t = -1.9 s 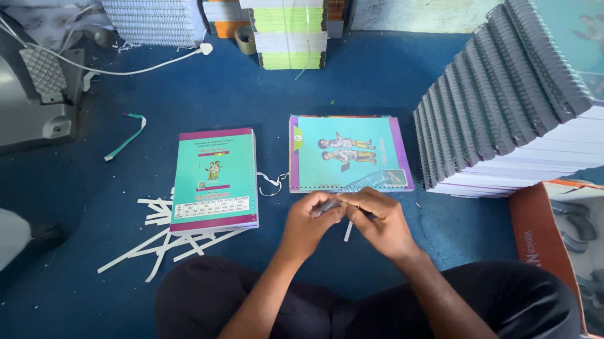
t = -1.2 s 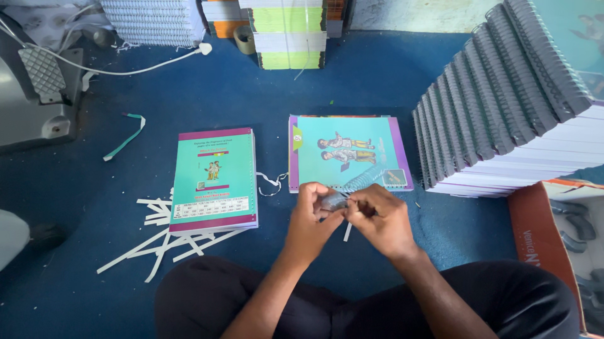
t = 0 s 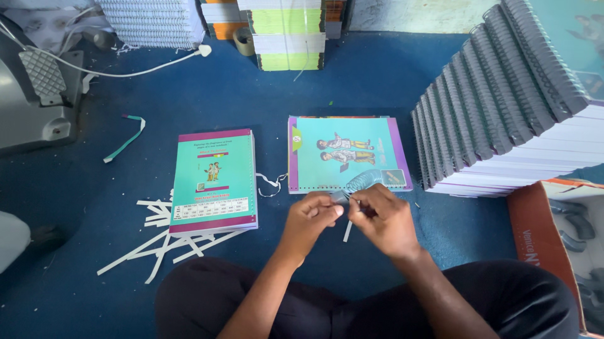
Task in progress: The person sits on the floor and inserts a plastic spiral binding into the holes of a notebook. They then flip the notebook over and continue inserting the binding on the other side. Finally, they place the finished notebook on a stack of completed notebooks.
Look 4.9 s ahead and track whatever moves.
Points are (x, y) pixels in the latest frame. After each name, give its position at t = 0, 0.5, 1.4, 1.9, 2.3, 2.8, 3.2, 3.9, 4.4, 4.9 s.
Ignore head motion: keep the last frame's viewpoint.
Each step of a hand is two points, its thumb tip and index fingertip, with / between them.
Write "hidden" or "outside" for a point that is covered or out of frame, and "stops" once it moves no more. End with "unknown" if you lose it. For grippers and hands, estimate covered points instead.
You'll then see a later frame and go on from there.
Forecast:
clear plastic spiral binding coil: (359, 183) (359, 183) (350, 162) (342, 165) (339, 167) (335, 174) (358, 158) (337, 193) (319, 179) (259, 192)
left hand: (338, 208)/(341, 206) (330, 199)/(337, 203) (181, 168)/(184, 180) (141, 178)/(146, 184) (129, 189)/(131, 190) (123, 196)/(123, 198) (218, 167)/(219, 173) (314, 173)/(317, 181) (338, 183)/(335, 172) (275, 181)/(278, 189)
right hand: (349, 205)/(355, 197) (348, 204)/(353, 198) (431, 157)/(422, 160) (454, 156)/(446, 161) (461, 158)/(460, 164) (462, 159)/(459, 165) (431, 154)/(427, 157) (349, 199)/(354, 194) (326, 215)/(333, 204) (312, 218)/(316, 203)

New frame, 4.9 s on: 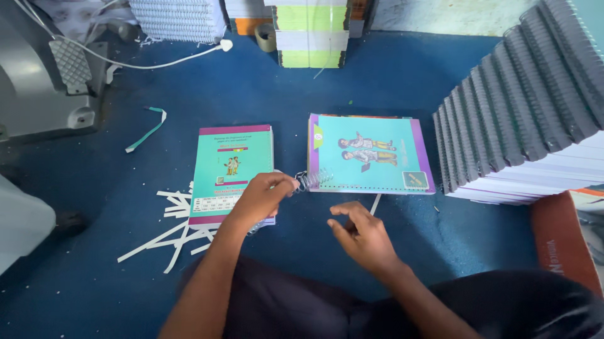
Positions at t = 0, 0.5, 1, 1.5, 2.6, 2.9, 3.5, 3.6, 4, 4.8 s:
clear plastic spiral binding coil: (278, 195) (271, 206) (275, 197) (275, 196) (283, 208) (280, 214) (282, 213) (281, 213) (274, 219) (269, 223)
left hand: (295, 184)/(297, 192) (287, 194)/(287, 208) (305, 198)/(308, 186) (298, 196)/(306, 183) (301, 180)/(305, 189) (305, 183)/(309, 193) (305, 182)/(309, 194) (305, 183)/(309, 194) (307, 192)/(305, 180) (305, 191)/(300, 176)
right hand: (332, 223)/(336, 208) (316, 206)/(314, 200) (309, 196)/(304, 201) (311, 196)/(306, 201) (314, 193)/(305, 200) (315, 191)/(307, 198) (315, 188)/(308, 201) (313, 187)/(308, 202) (312, 181)/(312, 201) (312, 196)/(312, 202)

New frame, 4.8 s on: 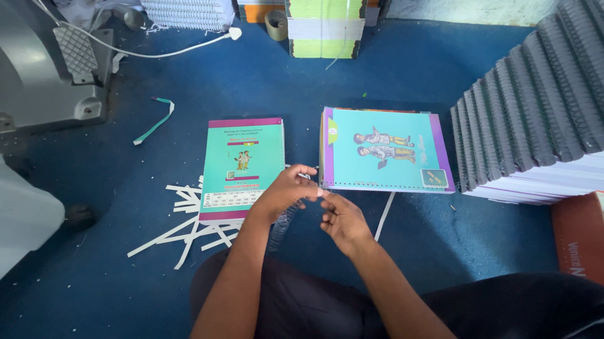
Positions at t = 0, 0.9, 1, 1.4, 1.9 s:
clear plastic spiral binding coil: (283, 221) (285, 214) (291, 210) stops
right hand: (327, 194)/(326, 200) (330, 187)/(327, 198) (333, 185)/(328, 196) stops

